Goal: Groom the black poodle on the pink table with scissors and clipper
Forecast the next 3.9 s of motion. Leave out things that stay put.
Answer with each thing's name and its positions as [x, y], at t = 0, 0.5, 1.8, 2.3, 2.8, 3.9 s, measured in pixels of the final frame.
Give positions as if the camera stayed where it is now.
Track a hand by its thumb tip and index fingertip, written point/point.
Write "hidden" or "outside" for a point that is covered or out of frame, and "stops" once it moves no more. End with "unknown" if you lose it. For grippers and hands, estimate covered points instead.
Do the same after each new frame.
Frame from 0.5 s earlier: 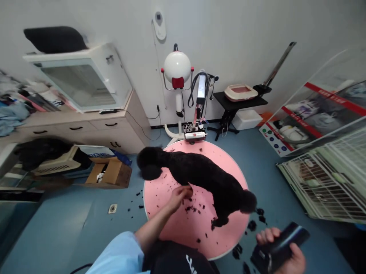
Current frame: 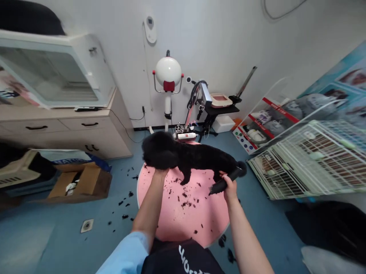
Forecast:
black electric hair clipper: [224, 183] [235, 226] [236, 223] [221, 213] [225, 212] [222, 227]
black poodle: hidden [209, 180] hidden [218, 170] [221, 175] [220, 177]
right hand: [224, 176]/[223, 177] [216, 216]/[221, 212] [213, 208]/[214, 206] [210, 211]/[215, 204] [211, 210]/[212, 206] [215, 218]/[221, 212]

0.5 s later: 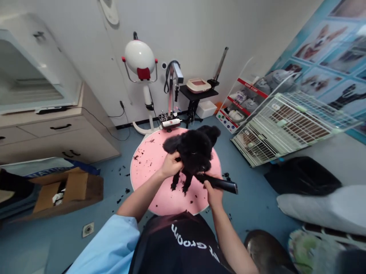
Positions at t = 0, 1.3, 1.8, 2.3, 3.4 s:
black electric hair clipper: [219, 183] [219, 179] [207, 177] [211, 175] [210, 187]
black poodle: [193, 151] hidden [203, 146] [206, 149] [204, 150]
right hand: [204, 180]/[208, 176] [200, 173]/[201, 172] [198, 177]/[202, 171] [199, 176]/[200, 174] [203, 181]/[208, 176]

